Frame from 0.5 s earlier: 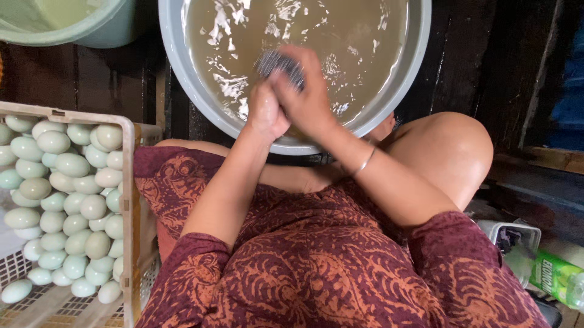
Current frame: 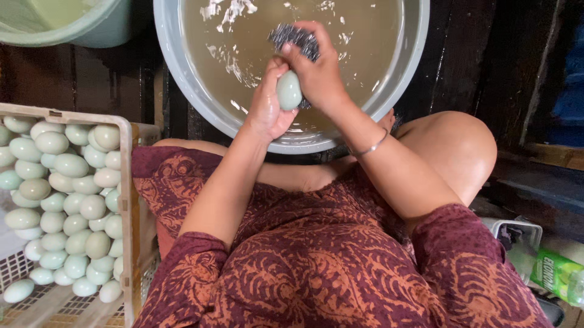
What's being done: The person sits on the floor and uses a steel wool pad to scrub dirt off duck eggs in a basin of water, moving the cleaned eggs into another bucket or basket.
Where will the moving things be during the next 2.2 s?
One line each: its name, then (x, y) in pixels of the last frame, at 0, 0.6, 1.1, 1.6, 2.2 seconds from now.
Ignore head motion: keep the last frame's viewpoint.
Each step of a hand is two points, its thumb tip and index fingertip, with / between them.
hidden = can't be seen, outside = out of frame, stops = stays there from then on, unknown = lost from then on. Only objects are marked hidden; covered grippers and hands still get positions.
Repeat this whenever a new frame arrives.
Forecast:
pale blue-green duck egg: (288, 90) (282, 77) (287, 81) (283, 82) (290, 88)
steel wool pad: (296, 41) (318, 38) (300, 37) (286, 56) (293, 44)
left hand: (284, 62)/(289, 56) (268, 54)/(291, 65) (278, 64)/(288, 56) (277, 69)/(279, 72) (282, 72)/(289, 69)
right hand: (283, 53)/(288, 35) (316, 51)/(323, 21) (289, 45)/(296, 33) (281, 56)/(286, 39) (284, 52)/(291, 31)

